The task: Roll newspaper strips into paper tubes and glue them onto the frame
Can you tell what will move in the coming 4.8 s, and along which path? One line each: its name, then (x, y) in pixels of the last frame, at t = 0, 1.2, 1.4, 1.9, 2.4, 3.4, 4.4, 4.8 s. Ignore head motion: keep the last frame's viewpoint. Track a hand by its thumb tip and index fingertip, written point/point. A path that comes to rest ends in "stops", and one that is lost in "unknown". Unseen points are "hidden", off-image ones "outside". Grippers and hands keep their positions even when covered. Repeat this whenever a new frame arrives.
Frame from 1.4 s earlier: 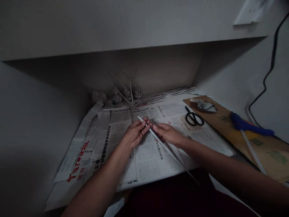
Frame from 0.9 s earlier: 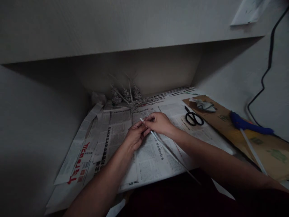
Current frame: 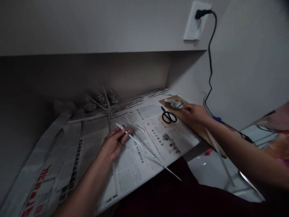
rolled newspaper tube: (145, 149) (162, 154) (165, 152) (162, 152) (162, 151) (161, 149) (164, 152) (163, 152)
blue hot glue gun: (219, 121) (192, 112) (175, 126) (164, 131) (164, 132) (165, 132) (201, 115) (200, 115)
left hand: (125, 130)/(124, 128) (144, 131)/(141, 127) (151, 130)/(148, 126) (148, 131)/(145, 127) (148, 131)/(147, 126) (148, 131)/(146, 125) (147, 131)/(144, 129) (147, 130)/(144, 129)
right hand: (183, 110)/(181, 111) (190, 121)/(186, 122) (179, 137)/(175, 136) (167, 140)/(163, 137) (168, 139)/(165, 138) (169, 138)/(169, 138) (206, 118)/(203, 113) (208, 116)/(202, 110)

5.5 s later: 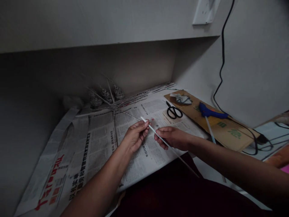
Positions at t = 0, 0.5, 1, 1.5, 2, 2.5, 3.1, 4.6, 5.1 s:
rolled newspaper tube: (166, 144) (165, 143) (165, 139) (167, 144) (159, 139) (147, 128) (142, 124) hidden hidden
plain newspaper strip: (46, 151) (46, 151) (46, 151) (46, 151) (46, 151) (46, 151) (46, 151) (46, 151) (69, 120)
left hand: (149, 123)/(148, 122) (147, 123)/(147, 122) (143, 120)/(143, 120) (139, 117)/(140, 114) (139, 116)/(140, 116) (132, 113)/(132, 112) (126, 111)/(128, 111) (46, 111)/(65, 107) (71, 128)/(70, 126)
right hand: (156, 131)/(156, 139) (156, 134)/(156, 140) (156, 132)/(156, 142) (157, 133)/(159, 142) (154, 133)/(153, 142) (156, 140)/(159, 149) (166, 142)/(169, 151) (146, 108)/(144, 110) (146, 107)/(144, 110)

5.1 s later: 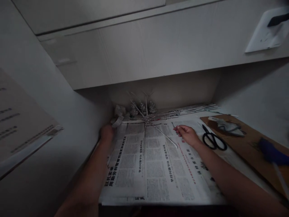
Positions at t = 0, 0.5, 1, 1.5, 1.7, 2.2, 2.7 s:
plain newspaper strip: (116, 123) (114, 132) (156, 125) (168, 134) (167, 133) (165, 135) (168, 139)
left hand: (116, 129)/(115, 128) (117, 119)/(118, 122) (150, 120)/(152, 119) (151, 126)/(151, 125) (151, 126)/(151, 125) (154, 125)/(154, 125) (159, 129)/(157, 129)

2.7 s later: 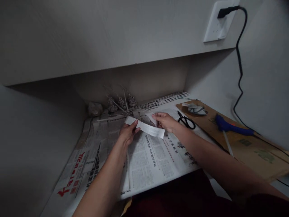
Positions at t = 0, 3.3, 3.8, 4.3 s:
plain newspaper strip: (148, 128) (96, 148) stops
newspaper strip with green patch: hidden (140, 143) (140, 164) (142, 159)
right hand: (151, 116)/(153, 118) (159, 113)/(157, 110) (157, 115)/(155, 111) (152, 120)/(151, 111)

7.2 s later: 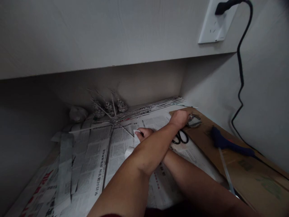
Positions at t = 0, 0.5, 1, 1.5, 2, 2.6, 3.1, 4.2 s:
newspaper strip with green patch: (130, 151) (130, 149) (126, 162) (120, 178) (120, 181) (116, 188) (96, 199) (115, 187)
left hand: (190, 116)/(189, 116) (190, 106)/(185, 111) (148, 108)/(153, 107) (99, 143)/(102, 139) (79, 151)/(84, 150) (138, 144)/(138, 143) (86, 133)/(92, 129) (131, 140)/(132, 141)

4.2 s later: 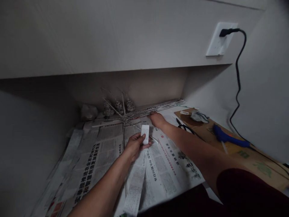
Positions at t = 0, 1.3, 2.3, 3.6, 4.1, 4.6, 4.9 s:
left hand: (147, 135)/(147, 136) (143, 134)/(145, 135) (143, 130)/(146, 133) (147, 133)/(147, 133) stops
right hand: (152, 119)/(148, 118) (150, 126)/(147, 126) (144, 130)/(147, 131) (146, 128)/(146, 133) (145, 130)/(144, 134) (146, 128)/(145, 132) (146, 128)/(145, 132)

